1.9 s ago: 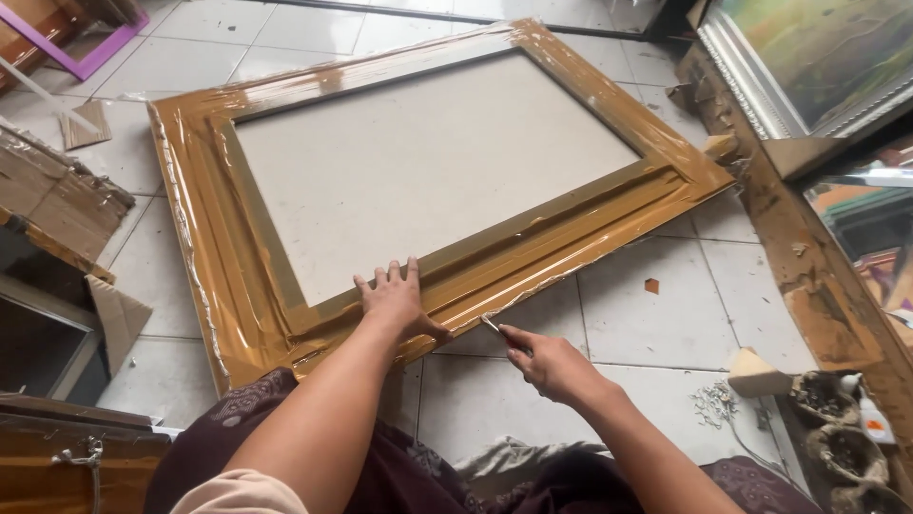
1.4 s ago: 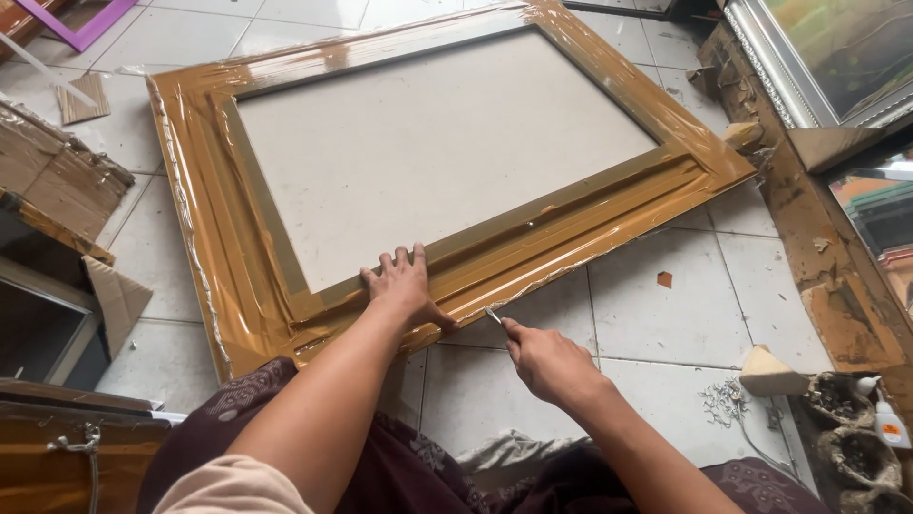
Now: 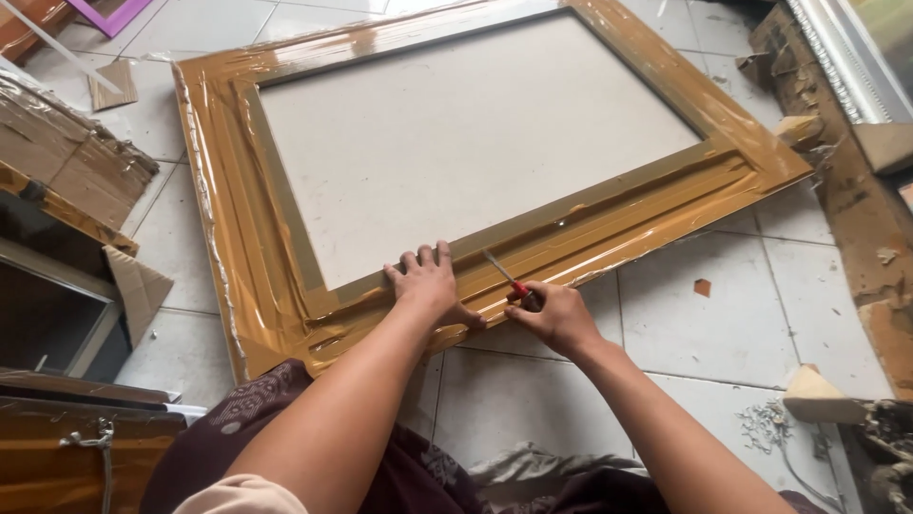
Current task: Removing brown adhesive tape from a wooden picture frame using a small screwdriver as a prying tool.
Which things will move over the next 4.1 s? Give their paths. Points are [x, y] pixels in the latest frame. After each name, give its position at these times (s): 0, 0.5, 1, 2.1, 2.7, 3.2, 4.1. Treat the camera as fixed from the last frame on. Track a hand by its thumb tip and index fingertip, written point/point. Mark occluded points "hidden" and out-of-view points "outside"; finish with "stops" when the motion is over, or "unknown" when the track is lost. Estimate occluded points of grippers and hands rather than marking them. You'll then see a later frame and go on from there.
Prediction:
small red-handled screwdriver: [516, 286] [515, 287] [511, 282] [521, 282] [540, 294] [593, 260] [637, 232]
left hand: [455, 285]/[445, 239] [448, 279]/[442, 240] [451, 281]/[443, 240] [452, 281]/[444, 238] [473, 304]/[478, 251] [488, 319]/[496, 321] [479, 344]/[520, 304]
right hand: [507, 314]/[511, 303] [504, 319]/[513, 318] [500, 307]/[505, 305] [517, 310]/[519, 304] [538, 309]/[536, 296] [585, 277]/[587, 270] [615, 228]/[622, 220]

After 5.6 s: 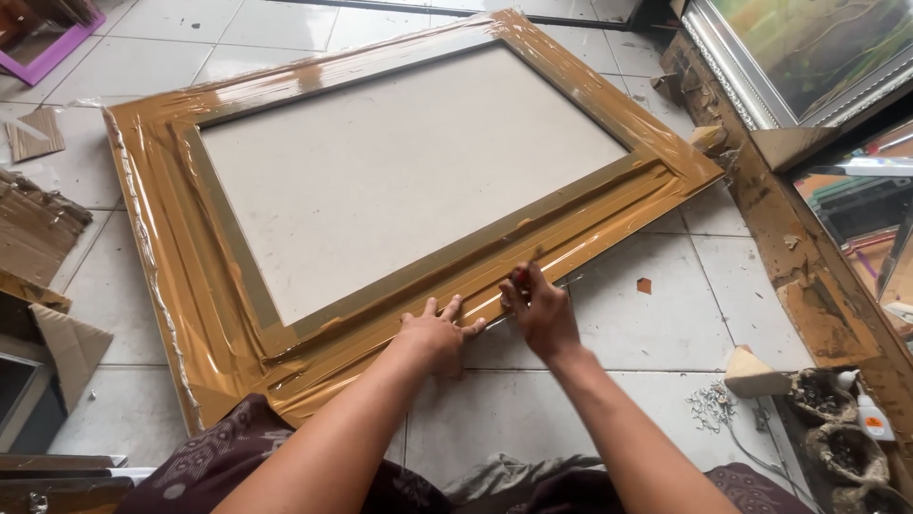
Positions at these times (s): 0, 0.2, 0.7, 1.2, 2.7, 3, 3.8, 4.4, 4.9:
small red-handled screwdriver: [525, 278] [553, 255] [525, 269] [570, 245] [532, 311] [537, 309] [489, 333] [484, 334] [480, 343]
left hand: [457, 377]/[479, 325] [458, 378]/[480, 324] [459, 376]/[479, 325] [459, 377]/[478, 324] [427, 315]/[399, 269] [434, 320]/[398, 267] [398, 313]/[402, 260] [424, 340]/[398, 264] [439, 342]/[402, 266]
right hand: [497, 282]/[509, 278] [519, 251]/[527, 247] [494, 279]/[510, 281] [539, 238]/[545, 235] [530, 294]/[523, 305] [542, 283]/[533, 295] [503, 348]/[493, 333] [499, 358]/[487, 335] [483, 355]/[480, 336]

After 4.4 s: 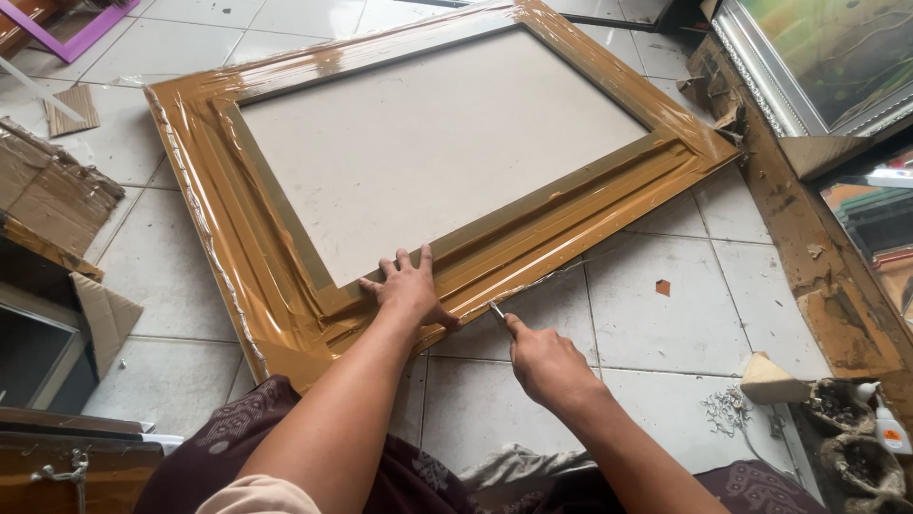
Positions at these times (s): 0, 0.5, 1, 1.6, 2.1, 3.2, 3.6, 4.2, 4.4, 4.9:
large picture frame wrapped in brown tape: [439, 146] [441, 148] [446, 145] [448, 144] [446, 144] [454, 140] [455, 139] [450, 136] [451, 140] [459, 133]
small red-handled screwdriver: [506, 321] [502, 330] [503, 339] [525, 274] [486, 292] [496, 277] [493, 276] [534, 256] [602, 256] [778, 343]
left hand: [446, 324]/[423, 248] [461, 328]/[427, 251] [467, 326]/[429, 250] [430, 288]/[437, 252] [434, 285]/[432, 251] [434, 282]/[435, 248] [434, 279]/[436, 247] [439, 294]/[435, 247] [449, 292]/[449, 247] [540, 251]/[523, 284]
right hand: [520, 345]/[509, 323] [505, 342]/[502, 324] [493, 334]/[489, 365] [510, 288]/[514, 290] [477, 312]/[483, 310] [486, 290]/[492, 290] [486, 290]/[493, 295] [513, 278]/[517, 283] [581, 278]/[588, 281] [762, 358]/[768, 365]

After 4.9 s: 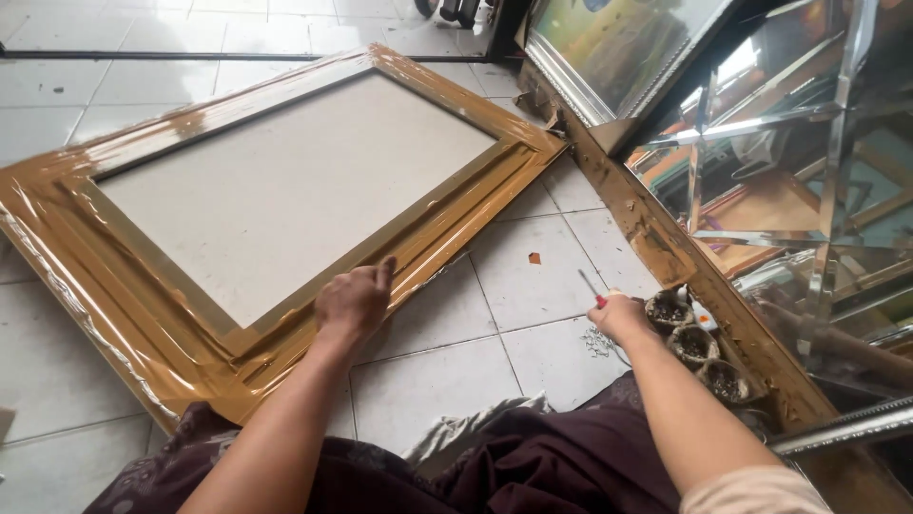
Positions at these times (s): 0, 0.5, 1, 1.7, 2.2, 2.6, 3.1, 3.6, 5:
large picture frame wrapped in brown tape: [297, 183] [323, 184] [318, 195] [309, 191] [305, 196] [298, 200] [297, 204] [301, 199] [293, 199]
small red-handled screwdriver: [598, 297] [588, 308] [551, 338] [462, 307] [383, 341] [374, 349] [367, 355] [364, 358] [423, 311]
left hand: [390, 266]/[388, 298] [328, 313]/[326, 311] [328, 404]/[351, 346] [351, 402]/[344, 378] [345, 380]/[343, 338] [343, 375]/[340, 338] [300, 340]/[261, 322] [294, 351]/[265, 323] [340, 341]/[321, 317]
right hand: [590, 311]/[598, 316] [575, 339]/[585, 306] [548, 363]/[552, 336] [471, 330]/[466, 304] [394, 361]/[386, 337] [384, 364]/[381, 349] [381, 373]/[376, 357] [373, 389]/[367, 366] [407, 314]/[409, 326]

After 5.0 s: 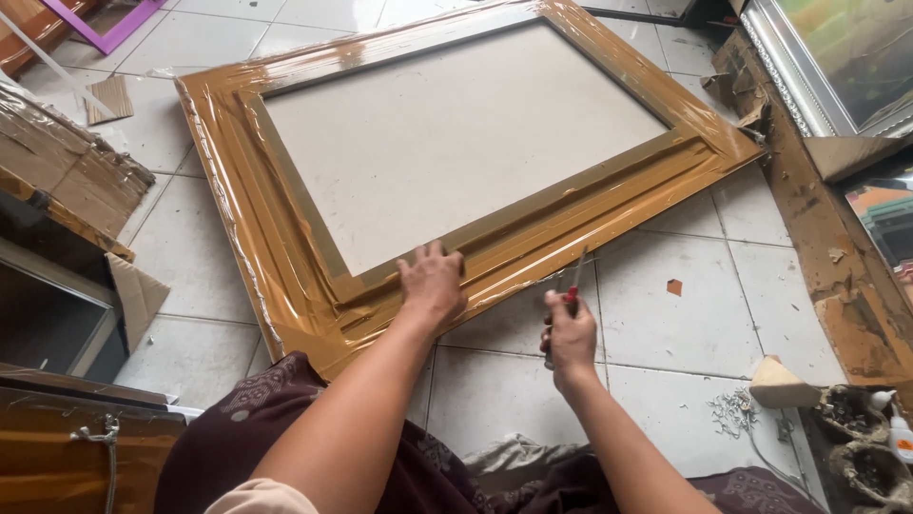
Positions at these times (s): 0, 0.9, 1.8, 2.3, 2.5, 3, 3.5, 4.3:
large picture frame wrapped in brown tape: [456, 138] [453, 139] [456, 140] [449, 140] [455, 136] [449, 139] [465, 130] [484, 138]
small red-handled screwdriver: [571, 296] [484, 273] [486, 269] [480, 273] [488, 268] [615, 255] [753, 344] [616, 327]
left hand: [466, 298]/[453, 267] [447, 320]/[446, 322] [469, 311]/[452, 316] [448, 346]/[447, 318] [450, 353]/[453, 318] [474, 322]/[472, 311] [516, 341]/[500, 331] [428, 283]/[404, 268]
right hand: [551, 295]/[549, 307] [476, 293]/[480, 287] [479, 294]/[486, 296] [472, 293]/[475, 292] [483, 289]/[488, 288] [621, 281]/[631, 289] [745, 373]/[758, 361] [588, 326]/[582, 330]

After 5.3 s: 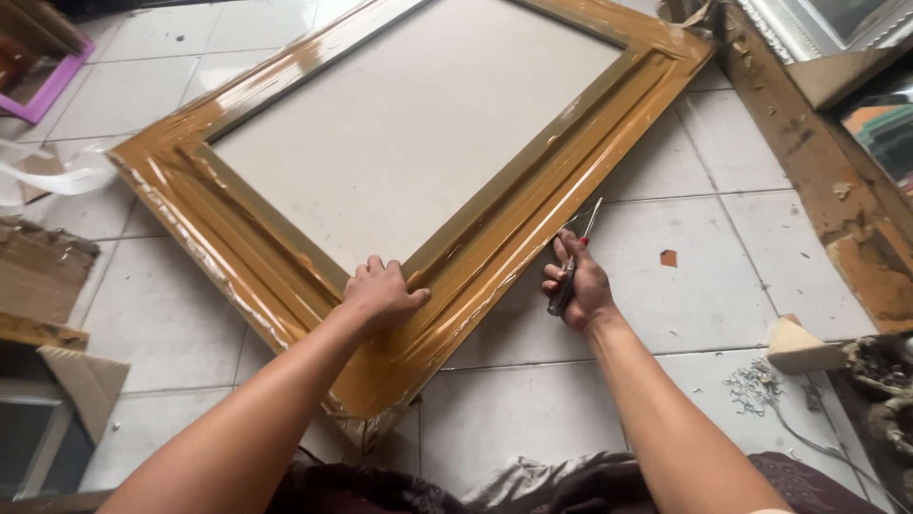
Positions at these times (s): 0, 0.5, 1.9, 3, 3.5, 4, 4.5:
large picture frame wrapped in brown tape: [414, 131] [411, 140] [394, 144] [386, 146] stops
small red-handled screwdriver: [576, 257] [599, 269] [556, 305] [553, 321] [516, 295] [513, 286] [518, 292]
left hand: [425, 290]/[396, 276] [486, 336]/[425, 287] [441, 294]/[429, 279] [434, 294]/[423, 280] stops
right hand: [567, 234]/[562, 229] [574, 263]/[582, 260] [565, 307]/[557, 307] [554, 277]/[540, 321] [519, 309]/[519, 302] [511, 306]/[518, 303] [516, 317]/[521, 316]

